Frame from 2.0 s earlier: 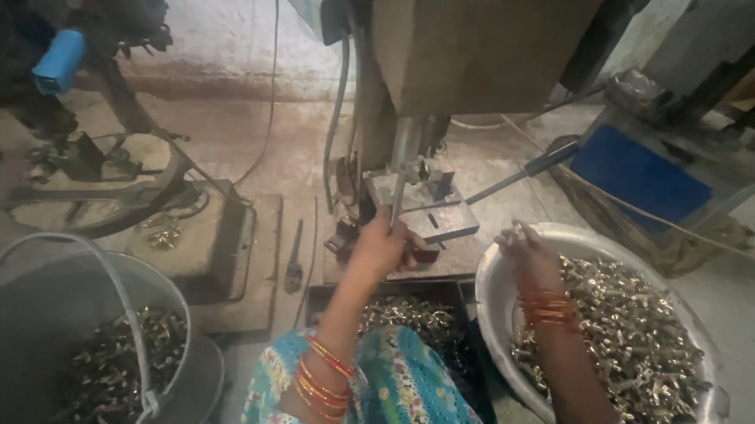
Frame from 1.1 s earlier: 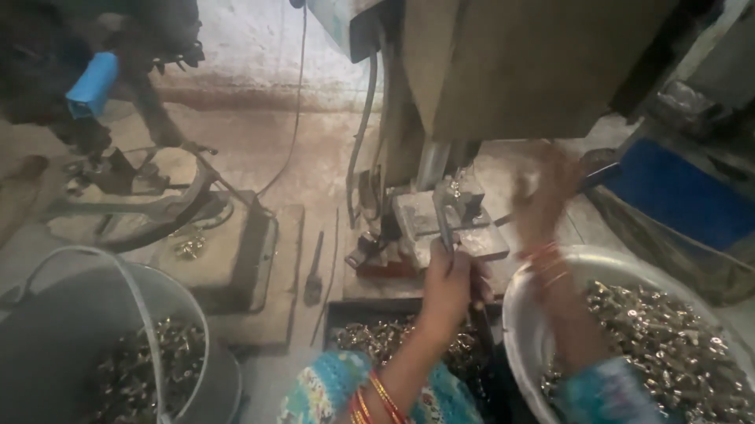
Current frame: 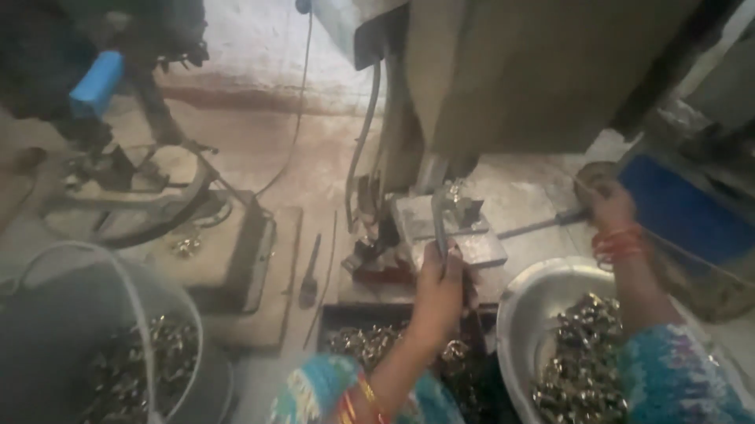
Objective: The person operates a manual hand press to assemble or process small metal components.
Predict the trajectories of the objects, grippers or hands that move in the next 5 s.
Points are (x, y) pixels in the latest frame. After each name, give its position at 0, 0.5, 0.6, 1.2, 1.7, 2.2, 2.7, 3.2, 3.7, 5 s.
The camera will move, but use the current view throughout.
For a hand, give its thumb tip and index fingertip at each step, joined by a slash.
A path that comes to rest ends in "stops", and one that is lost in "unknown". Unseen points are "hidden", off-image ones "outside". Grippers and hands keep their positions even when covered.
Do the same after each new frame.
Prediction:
bent steel clamp handle: (440, 232) (431, 247) (429, 248) (427, 245) (425, 247) (427, 245) (419, 240) (444, 247) (442, 244) (426, 238)
long press lever with dark grip: (554, 220) (569, 229) (569, 229) (569, 229) (569, 229) (569, 229) (569, 229) (569, 229) (559, 225) (580, 223)
small shiny metal part: hidden hidden hidden hidden (539, 354) (502, 256) (464, 244) (459, 212) (456, 204) hidden
left hand: (456, 255)/(458, 264) (434, 270)/(435, 263) (433, 273)/(434, 267) (432, 271)/(430, 267) (433, 270)/(433, 266) (433, 269)/(432, 267) (418, 263)/(422, 252) (458, 283)/(470, 288) (459, 271)/(470, 284) (432, 260)/(437, 254)
right hand: (593, 194)/(601, 185) (575, 395)/(563, 379) outside/(556, 409) (528, 376)/(536, 371) (537, 355)/(536, 347) (501, 261)/(503, 245) (475, 252)/(477, 242) (469, 224)/(485, 216) (600, 192)/(596, 180) (556, 340)/(552, 338)

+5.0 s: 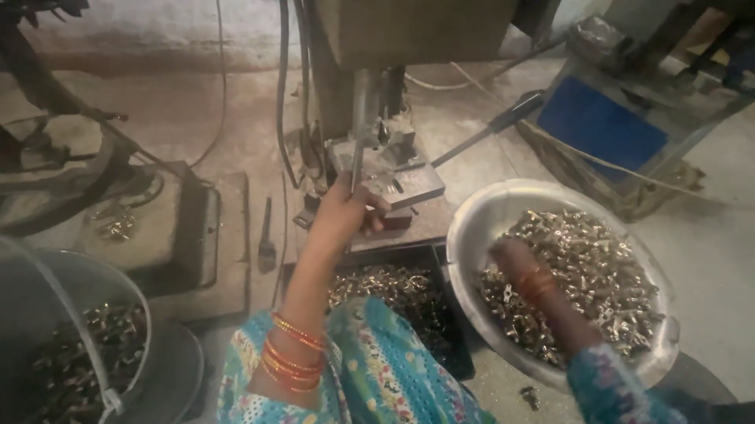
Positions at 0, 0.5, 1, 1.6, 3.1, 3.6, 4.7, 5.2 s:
bent steel clamp handle: (357, 166) (359, 168) (358, 170) (381, 172) (359, 164) (359, 164) (356, 166) (350, 169)
small shiny metal part: hidden (486, 259) (406, 161) (389, 131) hidden hidden hidden hidden
small shiny metal part: hidden hidden hidden hidden hidden hidden (477, 278) (480, 261)
left hand: (365, 185)/(370, 181) (363, 186)/(367, 183) (363, 188)/(369, 180) (402, 192)/(408, 199) (366, 185)/(366, 175) (360, 190)/(364, 180) (362, 182)/(365, 180) (353, 184)/(357, 176)
right hand: (494, 251)/(492, 251) (490, 260)/(485, 256) (416, 165)/(411, 155) (434, 123)/(450, 103) (520, 169)/(526, 152) (481, 285)/(479, 276) (476, 281)/(476, 271) (473, 263)/(473, 256)

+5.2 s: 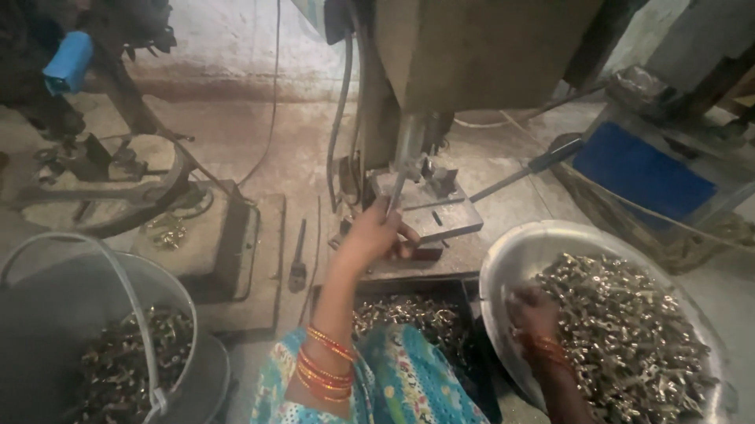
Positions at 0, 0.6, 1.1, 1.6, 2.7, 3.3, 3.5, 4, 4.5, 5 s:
bent steel clamp handle: (395, 194) (395, 190) (413, 188) (405, 176) (400, 195) (401, 196) (400, 196) (405, 194) (394, 198) (401, 198)
long press lever with dark grip: (526, 171) (526, 171) (514, 158) (508, 178) (527, 168) stops
small shiny metal part: (513, 294) (427, 166) (421, 154) (421, 154) hidden hidden hidden hidden hidden hidden
small shiny metal part: hidden hidden hidden hidden hidden hidden (505, 319) (520, 335) (483, 236) (428, 165)
left hand: (397, 209)/(401, 201) (397, 210)/(399, 196) (430, 207)/(433, 212) (419, 197)/(423, 190) (404, 213)/(407, 207) (406, 211)/(407, 209) (406, 211)/(408, 208) (406, 210)/(408, 204) (398, 211)/(400, 209) (409, 219)/(410, 222)
right hand: (507, 296)/(507, 289) (437, 174)/(438, 163) (521, 119)/(531, 103) (540, 160)/(531, 156) (511, 312)/(519, 309) (509, 304)/(505, 309) (510, 316)/(507, 315) (520, 339)/(509, 331) (484, 243)/(487, 237) (431, 171)/(436, 167)

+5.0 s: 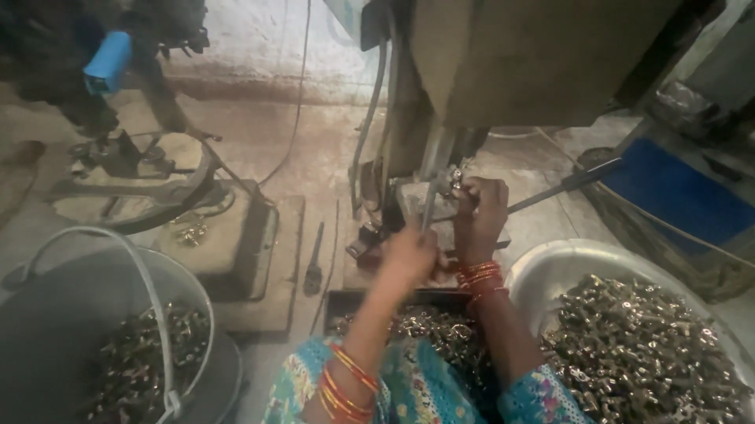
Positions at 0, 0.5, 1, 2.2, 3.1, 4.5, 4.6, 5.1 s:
bent steel clamp handle: (427, 212) (443, 216) (448, 208) (426, 204) (421, 203) (425, 206) (435, 209) (439, 207)
long press lever with dark grip: (560, 187) (555, 189) (556, 211) (557, 185) (557, 185) (557, 185) (557, 185) (549, 197)
small shiny metal part: hidden hidden hidden hidden (508, 244) (455, 180) (454, 179) (458, 168)
left hand: (435, 234)/(435, 236) (462, 237)/(462, 240) (463, 232)/(466, 226) (429, 222)/(431, 219) (426, 223)/(427, 221) (431, 229)/(435, 222) (448, 232)/(451, 233) (454, 226)/(458, 229)
right hand: (462, 188)/(467, 184) (587, 146)/(603, 124) (595, 191)/(583, 181) (531, 335)/(534, 332) (510, 251)/(517, 244) (456, 188)/(465, 181) (463, 184)/(481, 176) (575, 175)/(580, 177)

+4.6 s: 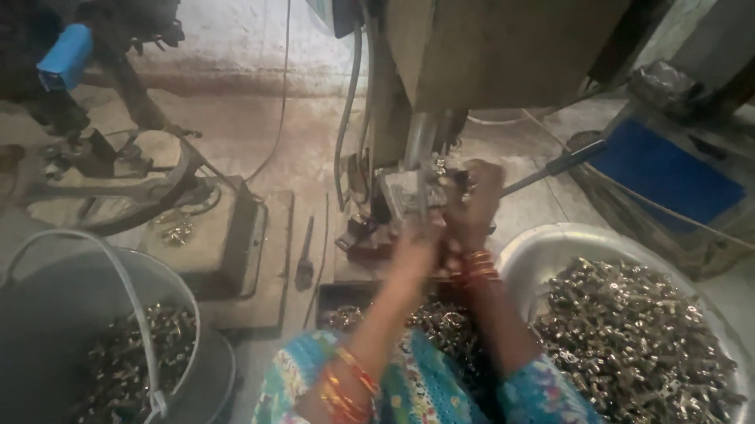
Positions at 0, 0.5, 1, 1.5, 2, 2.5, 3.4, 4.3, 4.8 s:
bent steel clamp handle: (422, 200) (426, 198) (429, 197) (424, 188) (408, 191) (407, 191) (409, 195) (426, 202) (423, 191)
long press lever with dark grip: (545, 172) (540, 183) (536, 196) (551, 160) (545, 166) (545, 166) (545, 166) (545, 166) (531, 172)
small shiny metal part: hidden hidden hidden hidden hidden (514, 306) (465, 202) (436, 160) (436, 160)
left hand: (437, 224)/(440, 225) (442, 217)/(446, 221) (444, 221)/(447, 221) (432, 207)/(438, 220) (413, 208)/(415, 208) (411, 208)/(414, 207) (413, 211)/(415, 207) (447, 225)/(458, 243) (439, 215)/(442, 215)
right hand: (450, 174)/(468, 164) (565, 160)/(571, 162) (561, 180)/(559, 181) (593, 139)/(604, 123) (518, 317)/(520, 313) (518, 298)/(520, 294) (472, 212)/(471, 197) (516, 146)/(530, 118) (564, 153)/(563, 147)

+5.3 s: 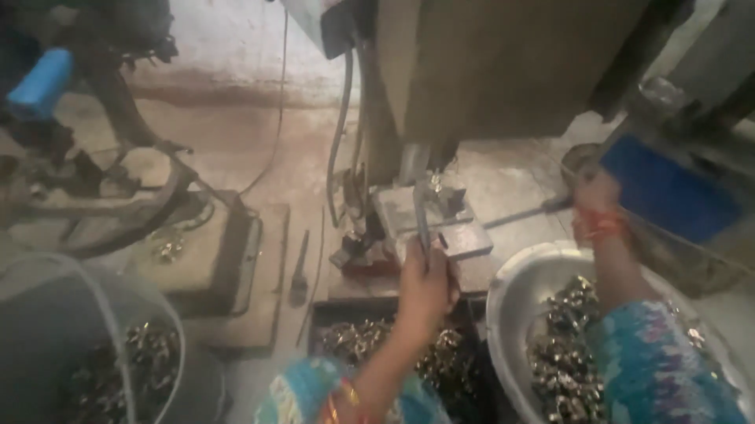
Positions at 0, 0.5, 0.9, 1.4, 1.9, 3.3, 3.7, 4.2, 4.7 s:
bent steel clamp handle: (422, 223) (402, 220) (398, 224) (397, 222) (402, 224) (398, 225) (426, 236) (419, 221) (425, 222)
small shiny metal part: hidden hidden hidden hidden (532, 339) (436, 196) (437, 184) stops
left hand: (440, 247)/(440, 248) (406, 239)/(410, 233) (402, 245)/(400, 236) (400, 243)/(402, 240) (405, 245)/(406, 240) (403, 246)/(405, 242) (444, 258)/(445, 262) (437, 252)/(441, 241) (441, 247)/(443, 254)
right hand: (582, 174)/(585, 168) (575, 257)/(567, 253) (523, 361)/(528, 361) (527, 344)/(531, 342) (525, 343)/(530, 341) (441, 210)/(447, 203) (539, 153)/(559, 134) (572, 182)/(565, 184) (581, 165)/(585, 162)

